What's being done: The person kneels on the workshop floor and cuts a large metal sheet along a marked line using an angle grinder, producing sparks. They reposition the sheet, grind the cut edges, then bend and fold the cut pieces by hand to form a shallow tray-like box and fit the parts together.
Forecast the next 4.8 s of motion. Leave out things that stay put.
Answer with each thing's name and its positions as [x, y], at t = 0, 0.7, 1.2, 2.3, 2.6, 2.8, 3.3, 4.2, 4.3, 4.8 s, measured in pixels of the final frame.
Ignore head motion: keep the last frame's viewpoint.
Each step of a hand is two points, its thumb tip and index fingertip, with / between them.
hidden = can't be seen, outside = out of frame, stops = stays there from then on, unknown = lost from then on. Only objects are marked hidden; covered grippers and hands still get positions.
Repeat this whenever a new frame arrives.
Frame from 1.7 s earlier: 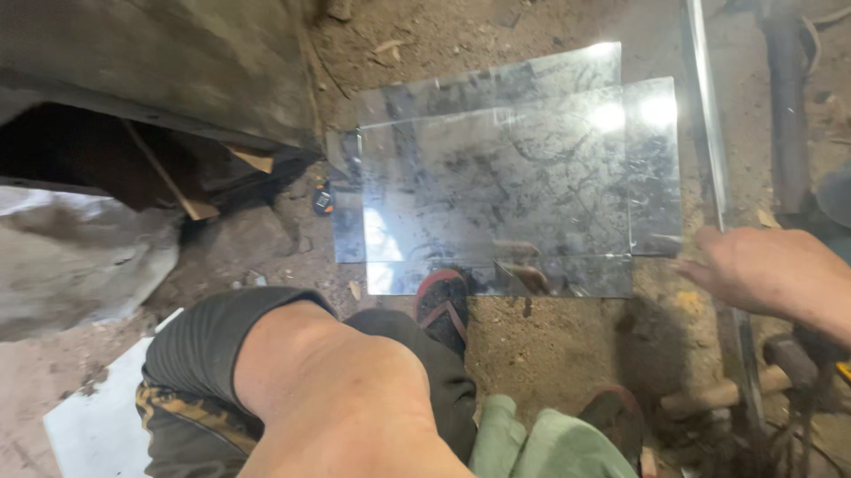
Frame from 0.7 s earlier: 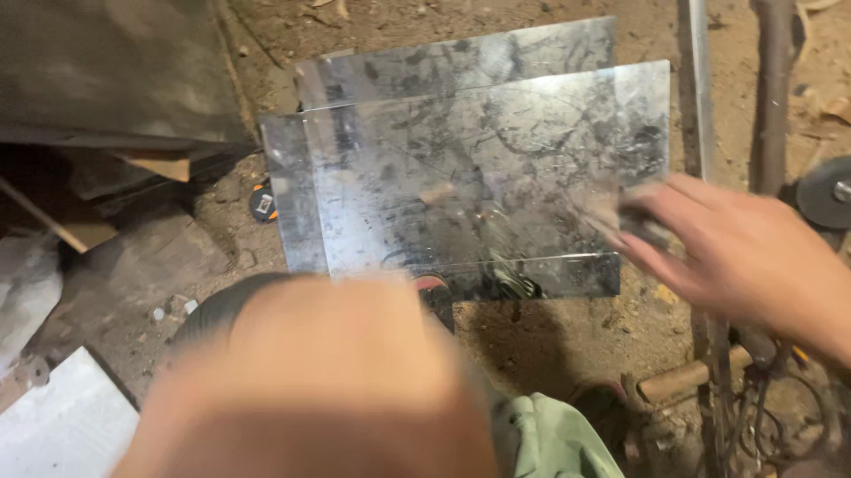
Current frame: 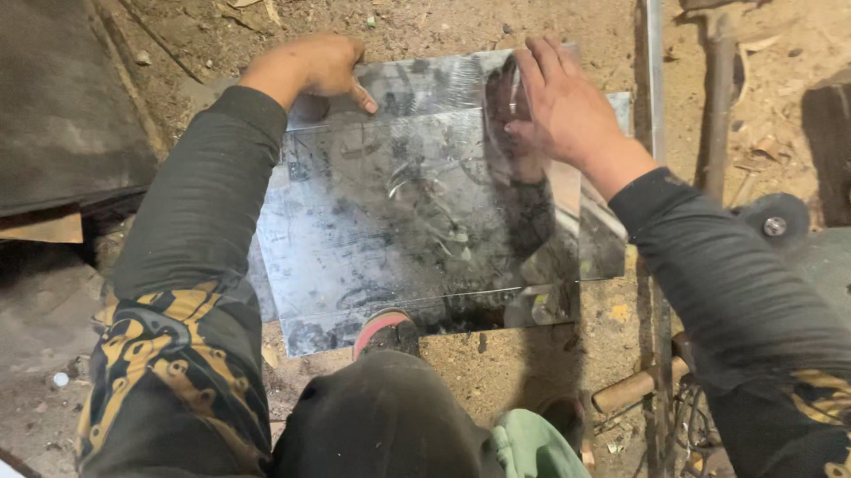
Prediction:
shiny metal sheet: [436, 206] [428, 208] [430, 211] [434, 214] [435, 214] [436, 216] [445, 220] [443, 219] [455, 219] [443, 228]
left hand: [369, 111]/[349, 74] [366, 119]/[365, 76] [372, 116]/[370, 76] [372, 113]/[367, 94] [375, 117]/[370, 97] [384, 122]/[381, 90] [369, 114]/[377, 104] [374, 120]/[379, 119] [372, 128]/[376, 125] [374, 137]/[376, 129]
right hand: [512, 131]/[522, 49] [491, 116]/[502, 59] [494, 104]/[500, 64] [511, 91]/[511, 91] [499, 93]/[506, 87] [497, 103]/[509, 82] [488, 119]/[511, 103] [499, 126]/[496, 110] [505, 128]/[500, 113] [514, 134]/[502, 120]

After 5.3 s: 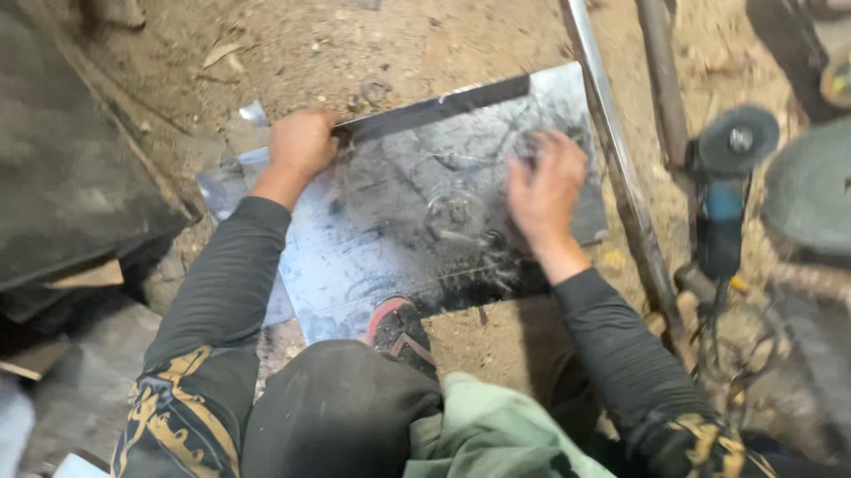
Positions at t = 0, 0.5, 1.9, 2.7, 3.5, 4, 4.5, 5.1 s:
shiny metal sheet: [419, 206] [436, 202] [442, 167] [415, 197] [397, 209] [399, 214] [401, 212] [409, 211]
left hand: [333, 140]/[339, 126] [363, 123]/[355, 115] [419, 284]/[418, 273] [399, 109]/[408, 63] [357, 129]/[355, 94] [368, 109]/[363, 102] [370, 126]/[362, 97] [367, 134]/[364, 94]
right hand: [508, 164]/[535, 136] [576, 178]/[603, 183] [469, 49]/[491, 20] [482, 142]/[501, 78] [468, 152]/[474, 98] [467, 151]/[478, 108] [473, 147]/[493, 114] [479, 150]/[498, 111]

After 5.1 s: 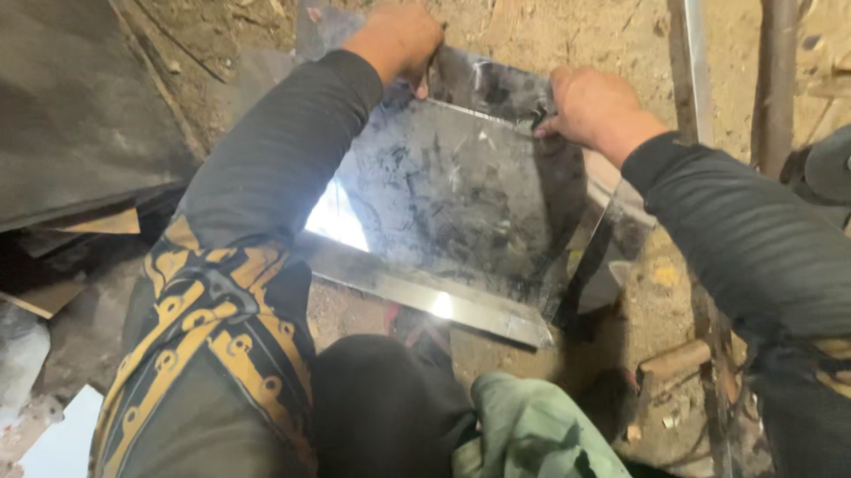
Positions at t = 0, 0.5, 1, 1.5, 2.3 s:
shiny metal sheet: [449, 193] [455, 186] [441, 165] [520, 179] hidden
blue and black angle grinder: [831, 183] [831, 183] [831, 183] [831, 183] [826, 207]
left hand: [415, 100]/[418, 54] [433, 49]/[409, 31] [268, 68]/[243, 51] [584, 61]/[553, 42] unknown
right hand: [539, 134]/[569, 91] [552, 114]/[602, 73] outside [802, 268]/outside [819, 199]/[786, 214]

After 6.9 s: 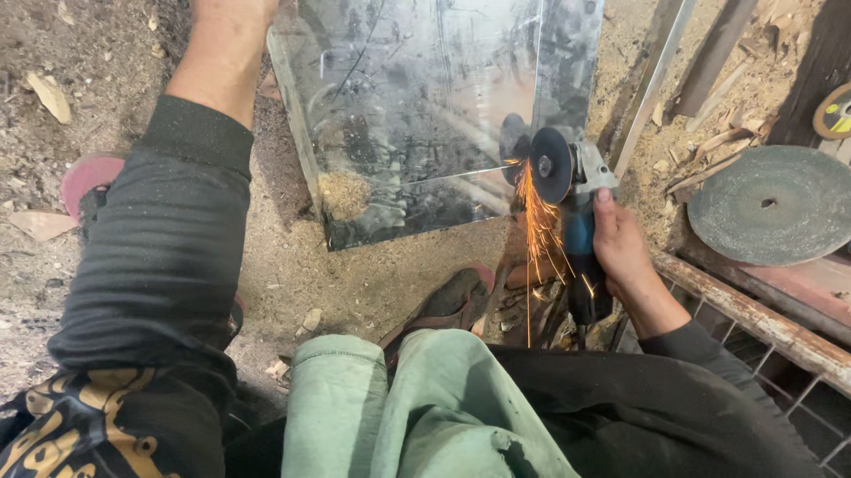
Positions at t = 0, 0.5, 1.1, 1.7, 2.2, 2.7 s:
shiny metal sheet: hidden [429, 53] [418, 24] [412, 7] outside outside
blue and black angle grinder: [580, 223] [585, 181] [595, 118] [600, 51] [601, 6] outside
right hand: [604, 193]/[578, 220] [611, 146]/[580, 178] [625, 64]/[582, 106] outside/[576, 31] outside outside

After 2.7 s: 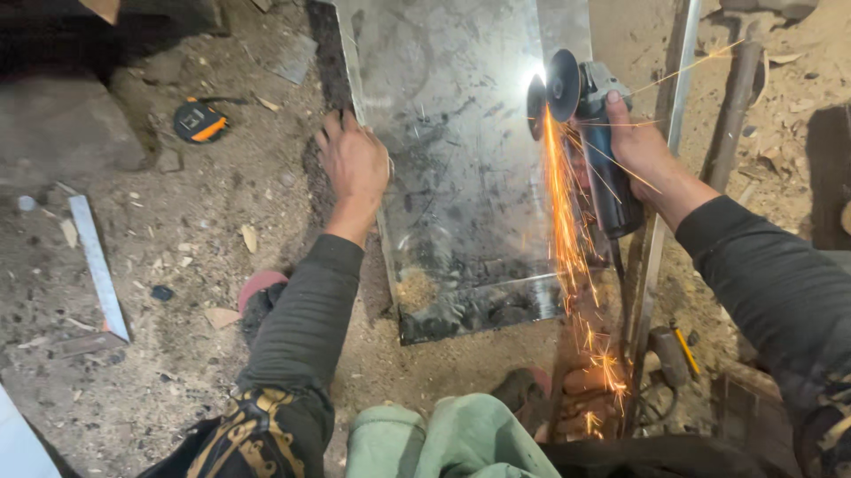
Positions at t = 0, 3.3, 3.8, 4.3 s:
shiny metal sheet: [459, 139] [477, 151] stops
blue and black angle grinder: [598, 143] [615, 313] [619, 321] [619, 314]
right hand: [615, 95]/[587, 134] [630, 270]/[609, 301] [633, 279]/[624, 296] [636, 275]/[617, 302]

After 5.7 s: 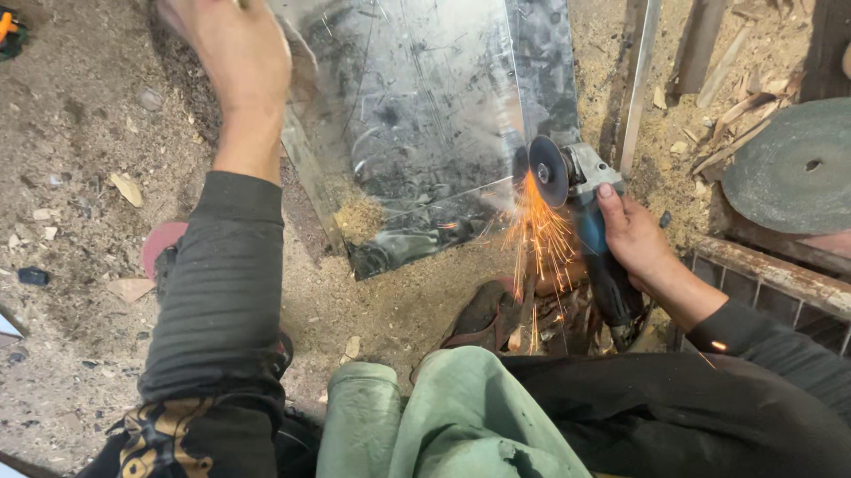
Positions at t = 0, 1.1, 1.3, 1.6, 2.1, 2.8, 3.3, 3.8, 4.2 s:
shiny metal sheet: [425, 93] [412, 78] [392, 63] [378, 21] [385, 42] [375, 11] [376, 23] [379, 15] [372, 15]
blue and black angle grinder: [593, 232] [589, 218] [583, 198] [575, 150] [574, 130] [573, 153] [566, 59] outside outside
left hand: outside outside/[247, 8] outside/[240, 1] outside/[250, 10] outside outside outside/[247, 1] outside/[250, 17] outside/[249, 14]
right hand: [605, 188]/[591, 209] [601, 175]/[591, 201] [597, 154]/[581, 183] [590, 100]/[575, 142] [591, 83]/[567, 118] [592, 106]/[571, 147] outside/[565, 49] outside outside

